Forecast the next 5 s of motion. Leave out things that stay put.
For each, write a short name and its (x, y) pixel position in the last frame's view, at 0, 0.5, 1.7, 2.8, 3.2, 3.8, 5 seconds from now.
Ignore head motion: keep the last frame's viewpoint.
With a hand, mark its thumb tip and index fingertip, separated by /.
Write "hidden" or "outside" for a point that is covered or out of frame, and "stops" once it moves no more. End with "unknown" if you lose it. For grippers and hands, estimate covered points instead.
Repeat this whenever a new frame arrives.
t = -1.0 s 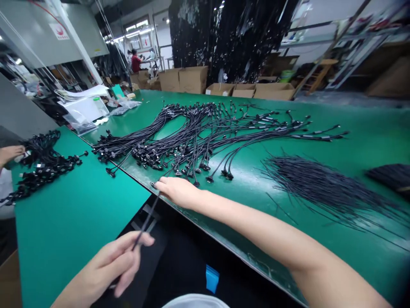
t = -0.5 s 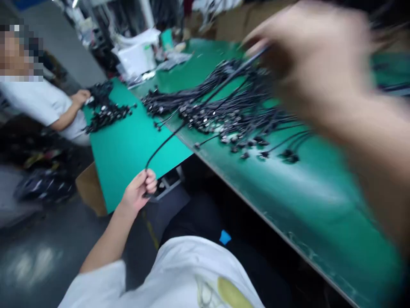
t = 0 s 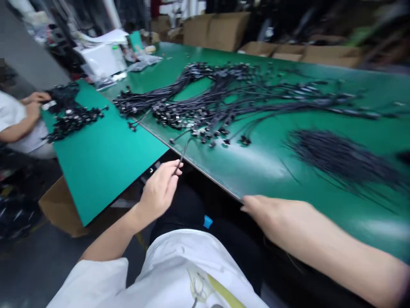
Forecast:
black cable with connectors: (181, 160) (217, 158) (250, 182) (261, 198) (266, 196) (273, 192) (284, 196)
left hand: (179, 180)/(185, 176) (183, 161)/(193, 155) (242, 185)/(239, 207) (256, 206)/(247, 217) (249, 211)/(239, 220) (262, 191)/(251, 201) (256, 200)/(268, 195)

